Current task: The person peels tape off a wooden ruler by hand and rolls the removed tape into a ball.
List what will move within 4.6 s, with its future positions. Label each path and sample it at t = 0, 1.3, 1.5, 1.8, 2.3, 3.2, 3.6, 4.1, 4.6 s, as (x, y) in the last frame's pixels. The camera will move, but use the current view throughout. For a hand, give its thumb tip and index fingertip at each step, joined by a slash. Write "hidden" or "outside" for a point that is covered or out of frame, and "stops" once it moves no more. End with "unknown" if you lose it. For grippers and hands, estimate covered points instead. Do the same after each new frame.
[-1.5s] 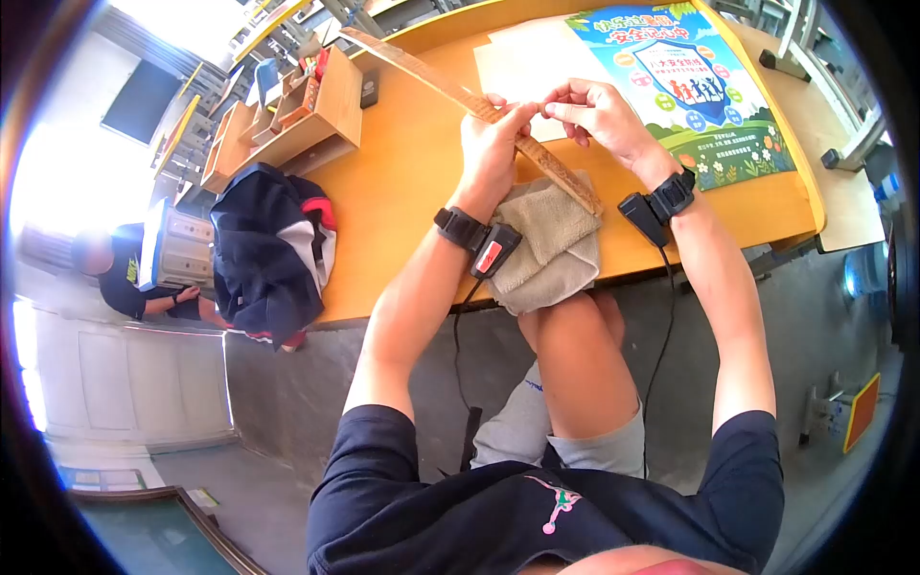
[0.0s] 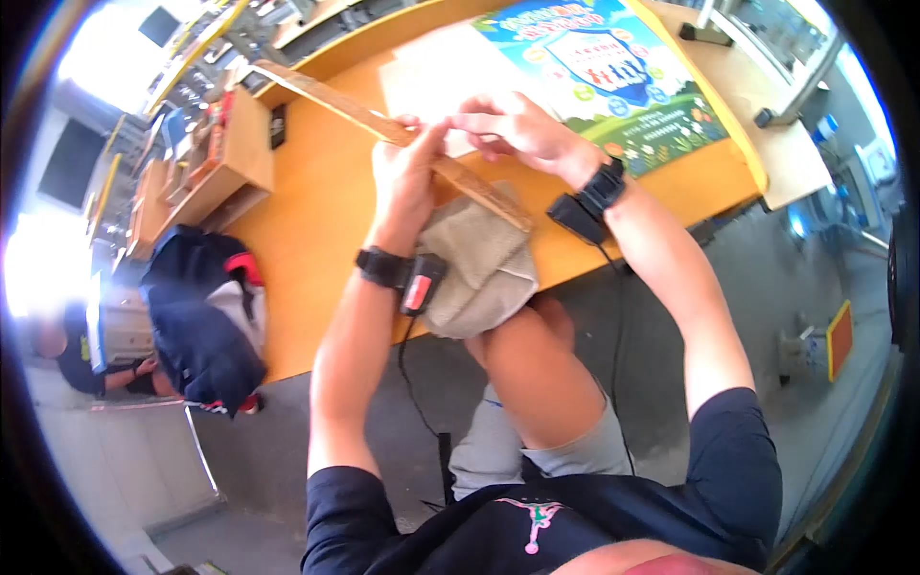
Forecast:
left hand: (444, 121)/(418, 120) (443, 120)/(418, 119) (446, 122)/(422, 120) (450, 123)/(423, 119) (451, 127)/(425, 121) (450, 127)/(429, 118) (430, 112)/(433, 118) (434, 129)/(436, 104) (440, 137)/(440, 99)
right hand: (459, 119)/(454, 126) (459, 120)/(452, 124) (459, 120)/(455, 125) (463, 115)/(458, 118) (462, 115)/(458, 126) (465, 120)/(459, 136) (468, 113)/(467, 127) (477, 109)/(457, 109) (473, 103)/(460, 115)

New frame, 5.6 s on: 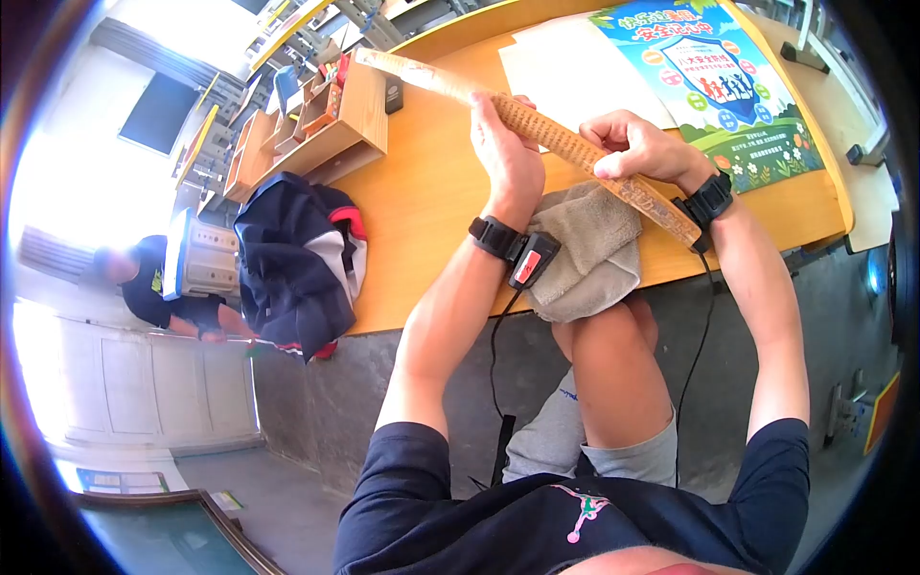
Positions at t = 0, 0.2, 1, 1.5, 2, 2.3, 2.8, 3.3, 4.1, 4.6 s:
wooden ruler: (529, 124) (528, 123) (551, 126) (553, 122) (552, 123) (557, 125) (560, 129) stops
left hand: (475, 95)/(498, 93) (458, 104)/(483, 97) (506, 89)/(531, 88) (530, 89)/(552, 93) (534, 89)/(551, 96) (535, 90)/(555, 97) (533, 94)/(558, 100) (534, 93)/(559, 99) (541, 91)/(559, 104) (547, 95)/(563, 108)
right hand: (596, 177)/(615, 163) (598, 169)/(616, 155) (584, 144)/(592, 165) (583, 141)/(581, 150) (584, 146)/(582, 147) (587, 147)/(587, 150) (588, 148)/(594, 152) (592, 151)/(598, 156) (576, 147)/(576, 146) (582, 150)/(587, 156)

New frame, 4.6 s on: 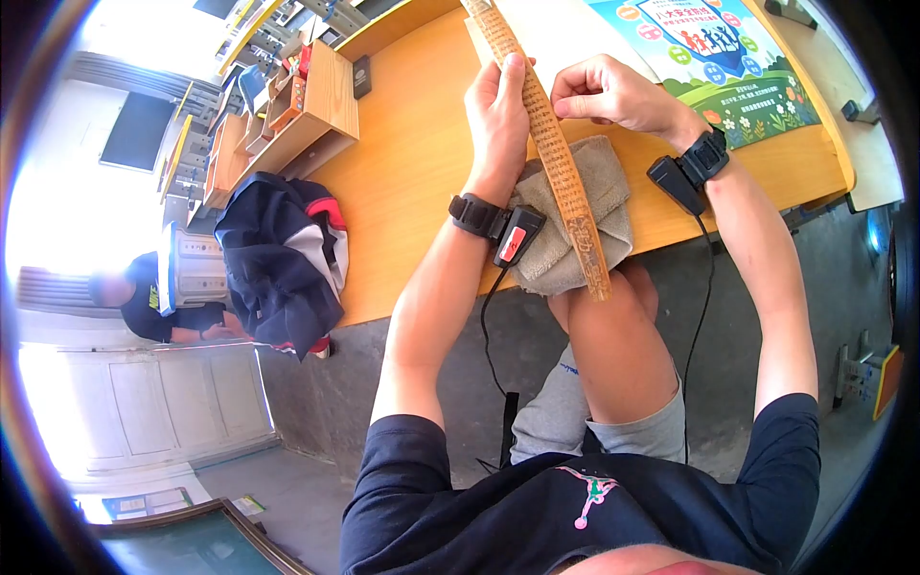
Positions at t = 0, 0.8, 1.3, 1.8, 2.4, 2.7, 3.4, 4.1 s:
left hand: (513, 58)/(533, 71) (501, 59)/(529, 66) (494, 56)/(527, 69) (510, 58)/(537, 65) (506, 58)/(536, 63) (501, 59)/(533, 69) (539, 74)/(549, 76) (526, 67)/(552, 76)

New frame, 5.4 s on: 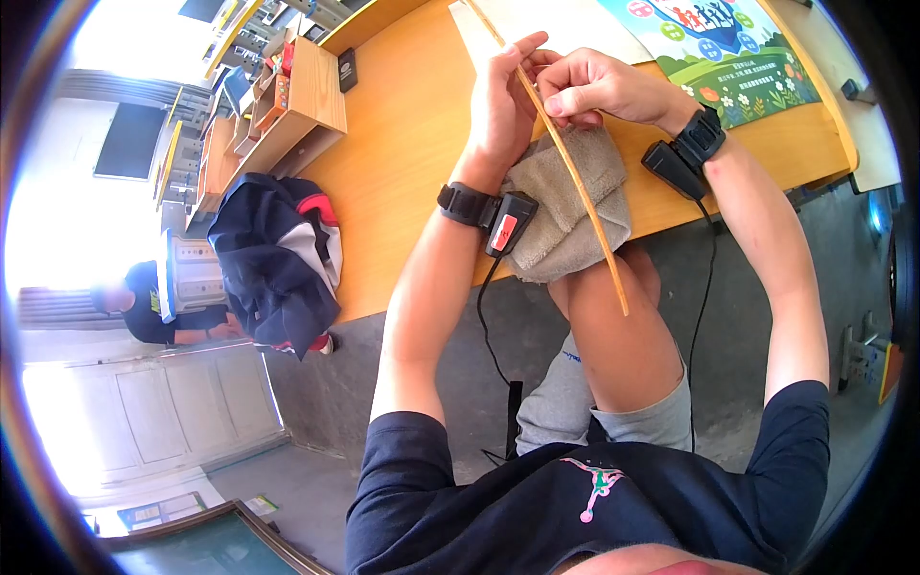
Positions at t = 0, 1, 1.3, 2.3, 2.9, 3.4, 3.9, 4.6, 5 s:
wooden ruler: (535, 95) (540, 97) (547, 91) (545, 90) (550, 74) (553, 74) (556, 75) stops
small piece of clear tape: hidden hidden hidden hidden (564, 71) (567, 74) (570, 75) (579, 78) (584, 77)
left hand: (503, 46)/(549, 39) (510, 51)/(553, 42) (517, 45)/(534, 42) (550, 85)/(573, 47) (552, 92)/(566, 38) (552, 96)/(574, 42) (552, 98)/(576, 44) (553, 102)/(576, 39) (553, 110)/(573, 37)
right hand: (552, 111)/(572, 122) (559, 118)/(583, 122) (548, 89)/(565, 100) (556, 69)/(570, 80) (565, 74)/(585, 91) (572, 75)/(595, 90) (578, 77)/(598, 89) (586, 77)/(604, 87) (594, 78)/(615, 87)

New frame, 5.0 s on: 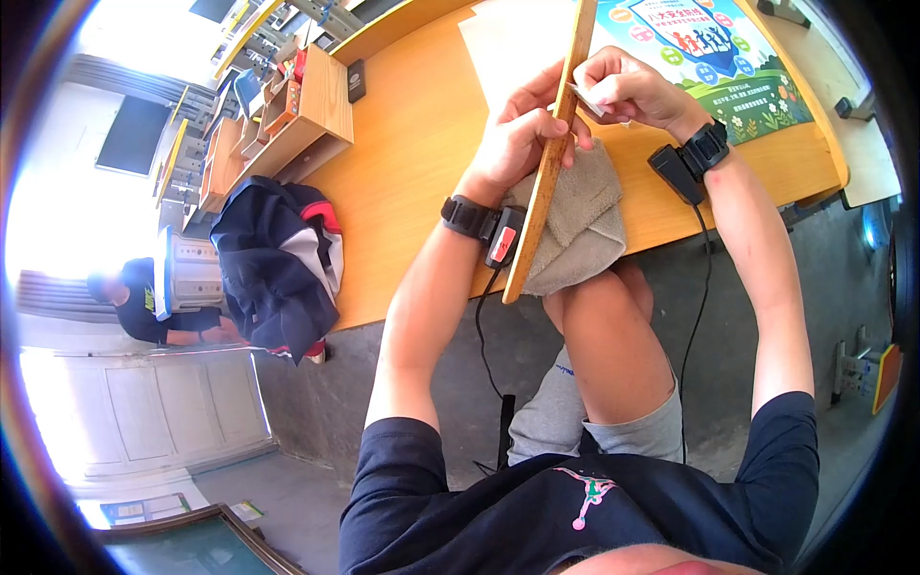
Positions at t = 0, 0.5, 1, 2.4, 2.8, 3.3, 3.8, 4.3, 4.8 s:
wooden ruler: (566, 98) (568, 99) (569, 100) (529, 85) (522, 87) (517, 86) (511, 78) (518, 94) (515, 107)
small piece of clear tape: (586, 99) (591, 98) (595, 97) (585, 87) (587, 74) (570, 77) (575, 80) hidden hidden
left hand: (557, 129)/(578, 61) (559, 127)/(578, 61) (559, 128)/(580, 61) (541, 87)/(548, 48) (506, 72)/(537, 41) (500, 74)/(531, 45) (494, 72)/(520, 46) stops
right hand: (596, 100)/(615, 109) (600, 98)/(620, 106) (607, 100)/(624, 105) (599, 73)/(590, 84) (591, 52)/(600, 86) (573, 74)/(572, 80) (580, 76)/(571, 65) (774, 271)/(776, 256) (717, 314)/(716, 306)

